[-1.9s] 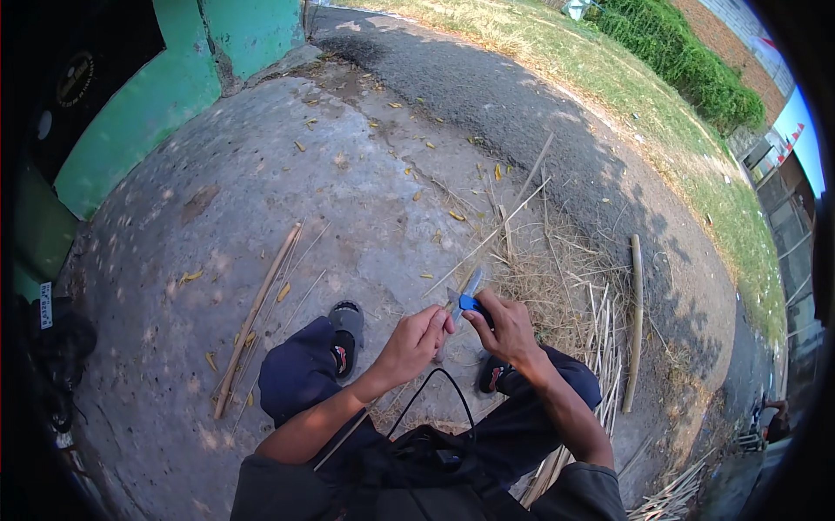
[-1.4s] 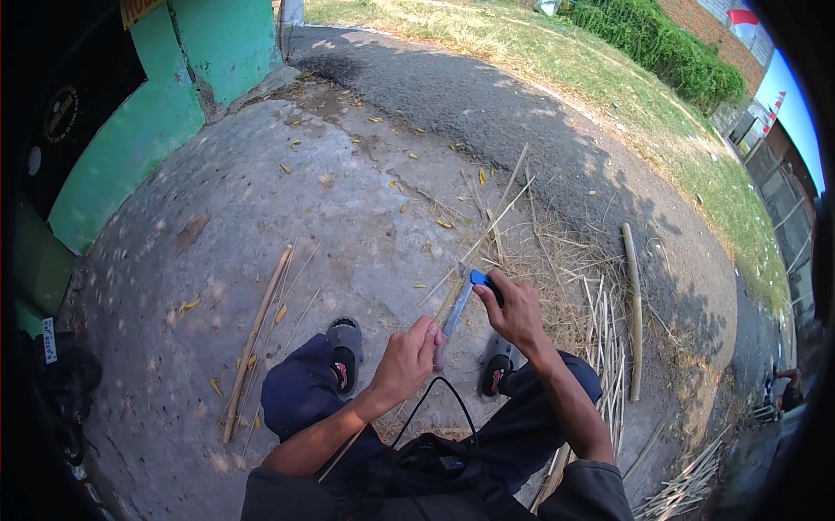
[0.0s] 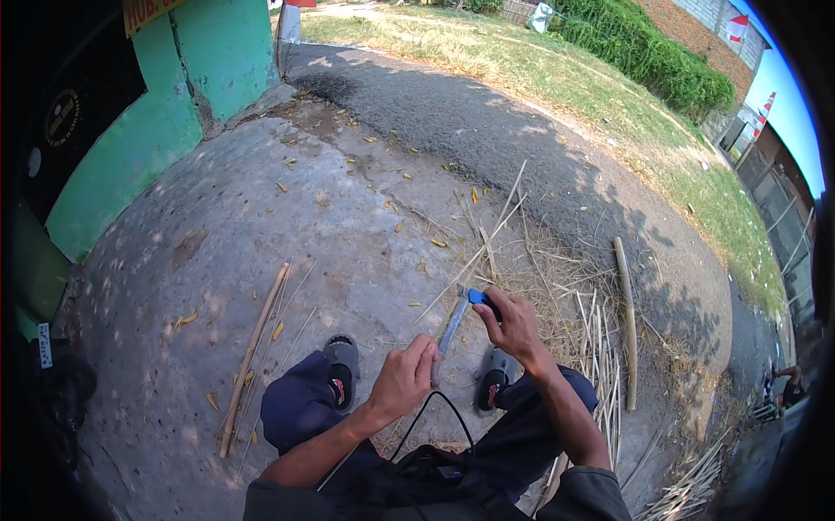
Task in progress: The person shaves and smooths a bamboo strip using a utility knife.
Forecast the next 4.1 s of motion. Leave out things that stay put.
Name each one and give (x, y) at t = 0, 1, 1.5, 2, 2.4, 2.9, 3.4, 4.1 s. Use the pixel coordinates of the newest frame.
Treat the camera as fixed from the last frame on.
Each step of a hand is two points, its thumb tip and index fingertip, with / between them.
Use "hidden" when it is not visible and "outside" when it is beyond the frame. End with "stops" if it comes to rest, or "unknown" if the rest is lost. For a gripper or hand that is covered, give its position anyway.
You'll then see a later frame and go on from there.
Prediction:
blue utility knife: (478, 298) (473, 310) (475, 311) (468, 300) (492, 282) (461, 317) (469, 308) (500, 264)
long thin bamboo strip: (449, 310) (453, 315) (456, 321) (445, 319) (451, 319) (444, 321) (448, 323) (448, 328)
left hand: (432, 347)/(431, 353) (443, 343)/(455, 343) (440, 351)/(443, 353) (428, 347)/(431, 350) (428, 355)/(430, 359) stops
right hand: (476, 305)/(487, 303) (471, 320)/(478, 310) (476, 320)/(486, 313) (465, 312)/(477, 307) (489, 291)/(497, 290) (459, 327)/(471, 323) (470, 315)/(482, 314) (495, 273)/(505, 277)

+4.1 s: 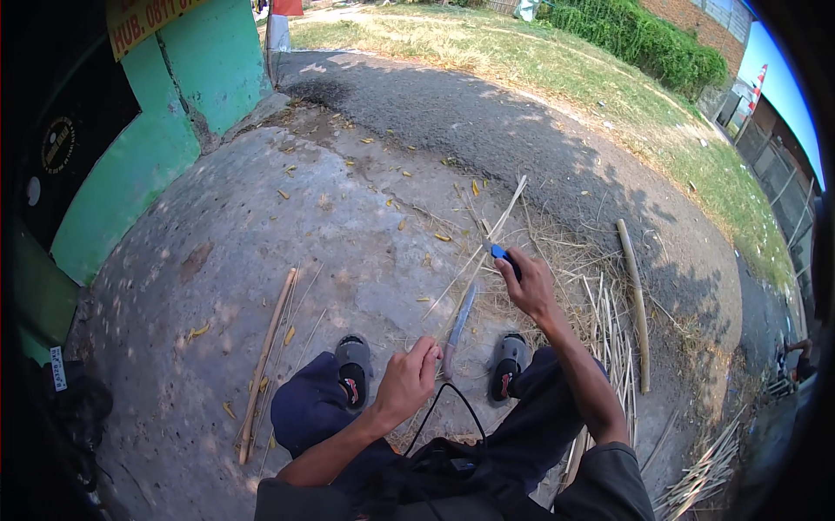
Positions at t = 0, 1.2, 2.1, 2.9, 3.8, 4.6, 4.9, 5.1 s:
blue utility knife: (500, 254) (581, 246) (526, 253) (467, 309) (513, 244) (464, 302) (456, 315) (452, 319)
long thin bamboo strip: (453, 319) (478, 326) (470, 313) (457, 300) (468, 302) (450, 304) stops
left hand: (434, 351)/(436, 353) (447, 370)/(449, 372) (459, 340)/(461, 342) (442, 332)/(448, 342) (444, 353)/(442, 368) (431, 335)/(437, 342) (433, 335)/(433, 339) (435, 335)/(439, 341)
right hand: (496, 263)/(506, 267) (579, 237)/(576, 253) (502, 259)/(500, 255) (462, 319)/(472, 312) (509, 250)/(518, 263) (462, 313)/(468, 309) (453, 324)/(466, 321) (449, 330)/(465, 327)

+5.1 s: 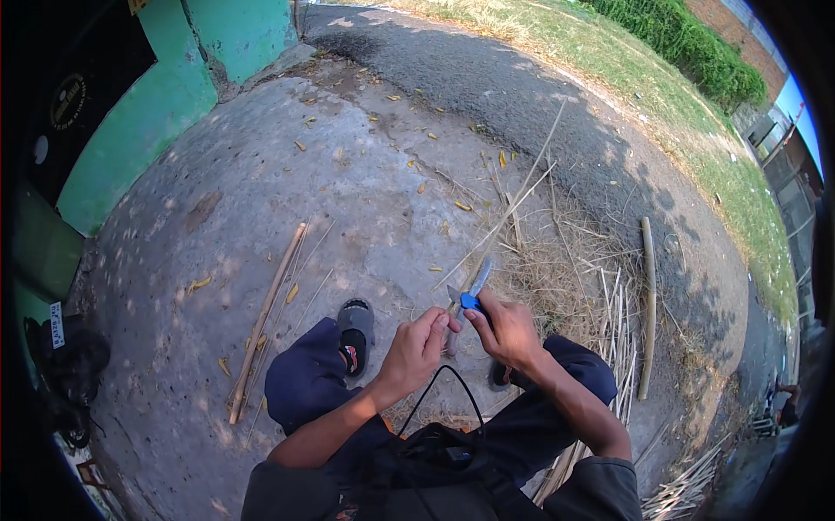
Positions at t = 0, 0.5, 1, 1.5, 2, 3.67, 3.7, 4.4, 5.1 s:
blue utility knife: (470, 302) (536, 237) (512, 278) (519, 255) (469, 310) (574, 242) (573, 243) (484, 300) (525, 263)
long thin bamboo strip: (468, 287) (486, 287) (475, 285) (479, 286) (475, 280) (497, 299) (496, 301) (470, 288) (490, 284)
left hand: (449, 319)/(453, 325) (451, 340)/(450, 342) (448, 320)/(452, 334) (454, 330)/(454, 345) (451, 323)/(448, 341) (453, 362)/(458, 376) (455, 365)/(462, 374) (452, 317)/(454, 331) (456, 330)/(457, 352)
right hand: (465, 314)/(482, 311) (527, 247)/(534, 265) (483, 285)/(487, 277) (512, 266)/(501, 272) (465, 322)/(479, 314) (547, 243)/(542, 245) (547, 244)/(542, 248) (479, 312)/(493, 306) (513, 274)/(529, 275)

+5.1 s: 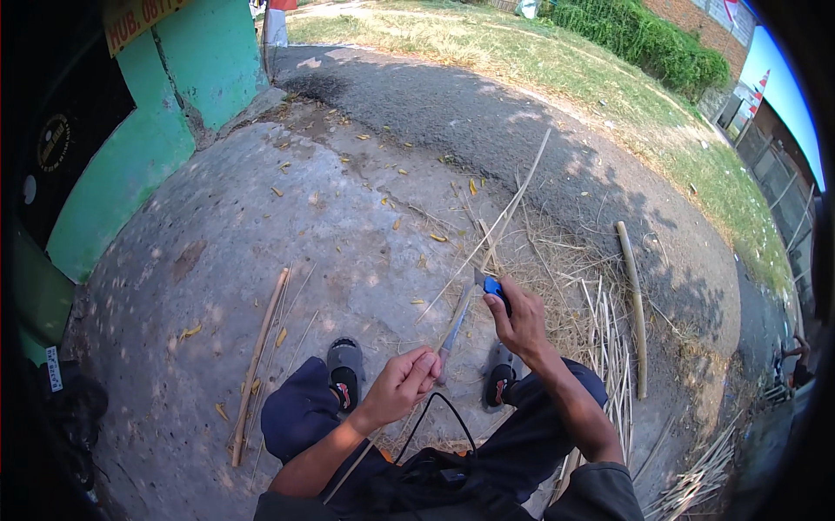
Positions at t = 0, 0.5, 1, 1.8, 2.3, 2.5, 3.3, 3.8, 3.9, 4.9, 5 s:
blue utility knife: (493, 287) (487, 303) (485, 292) (489, 282) (482, 295) (481, 285) (487, 266) (484, 271) (498, 258) (491, 249) (544, 240)
long thin bamboo strip: (459, 310) (462, 314) (453, 319) (447, 328) (446, 332) (445, 327) (440, 328) (441, 331) (444, 334) (417, 401) (451, 434)
left hand: (432, 356)/(436, 376) (432, 360)/(433, 380) (428, 362)/(427, 368) (423, 371)/(419, 375) (425, 370)/(424, 375) (424, 367)/(423, 373) (422, 365)/(420, 369) (422, 368)/(421, 374) (425, 372)/(424, 378) (390, 460)/(386, 462) (389, 489)/(389, 492)
right hand: (483, 298)/(499, 297) (484, 305)/(500, 306) (487, 295)/(503, 298) (489, 288)/(502, 294) (479, 299)/(493, 304) (478, 299)/(492, 303) (483, 274)/(496, 281) (480, 285)/(492, 289) (494, 265)/(502, 271) (490, 257)/(499, 263) (538, 238)/(542, 254)

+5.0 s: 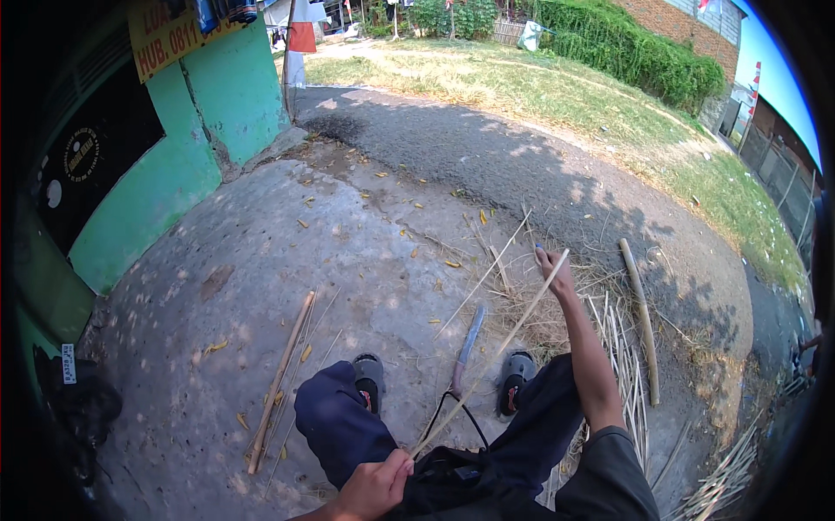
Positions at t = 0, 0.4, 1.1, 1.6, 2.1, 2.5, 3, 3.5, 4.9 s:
blue utility knife: (539, 253) (532, 257) (558, 260) (539, 258) (484, 289) (474, 301) (488, 290) (459, 328) (463, 324)
long thin bamboo strip: (459, 404) (414, 364) (469, 336) (460, 333) (461, 302) (456, 305) (460, 319) (448, 317) (450, 322)
left hand: (404, 456)/(404, 461) (385, 410)/(385, 416) (434, 383)/(432, 389) (453, 339)/(444, 328) (448, 318)/(456, 326) (446, 323)/(454, 327) (449, 337)/(451, 345) (439, 335)/(440, 344) (443, 341)/(441, 350)
right hand: (533, 251)/(539, 266) (523, 260)/(518, 274) (532, 260)/(536, 254) (512, 265)/(509, 259) (478, 298)/(482, 293) (467, 311)/(476, 307) (466, 298)/(470, 304) (456, 335)/(466, 330) (457, 331)/(473, 331)

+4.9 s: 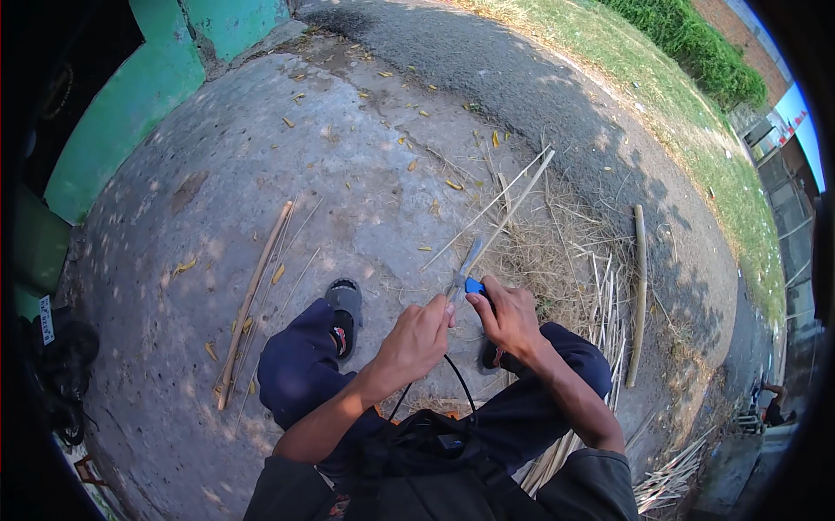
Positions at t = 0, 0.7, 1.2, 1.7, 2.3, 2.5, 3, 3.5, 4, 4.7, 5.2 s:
blue utility knife: (475, 287) (474, 283) (471, 286) (521, 232) (543, 234) (514, 244) (501, 261) (464, 300) (471, 292) (505, 266) (538, 229)
long thin bamboo strip: (461, 285) (457, 286) (455, 290) (454, 302) (453, 292) (458, 289) (458, 292) (450, 290) (456, 289) (458, 302) (459, 310)
left hand: (448, 310)/(443, 319) (449, 309)/(442, 321) (448, 311)/(440, 324) (440, 328)/(433, 338) (439, 320)/(436, 327) (443, 319)/(442, 327) (440, 323)/(433, 331) (438, 308)/(443, 333) (443, 309)/(441, 337) (447, 321)/(441, 345) (448, 328)/(439, 349)
right hand: (467, 296)/(486, 297) (465, 298)/(483, 298) (471, 290)/(490, 294) (518, 239)/(531, 250) (539, 242)/(540, 240) (512, 252)/(519, 249) (496, 270)/(512, 269) (458, 312)/(474, 304) (463, 303)/(484, 298) (498, 277)/(511, 277) (534, 235)/(542, 244)

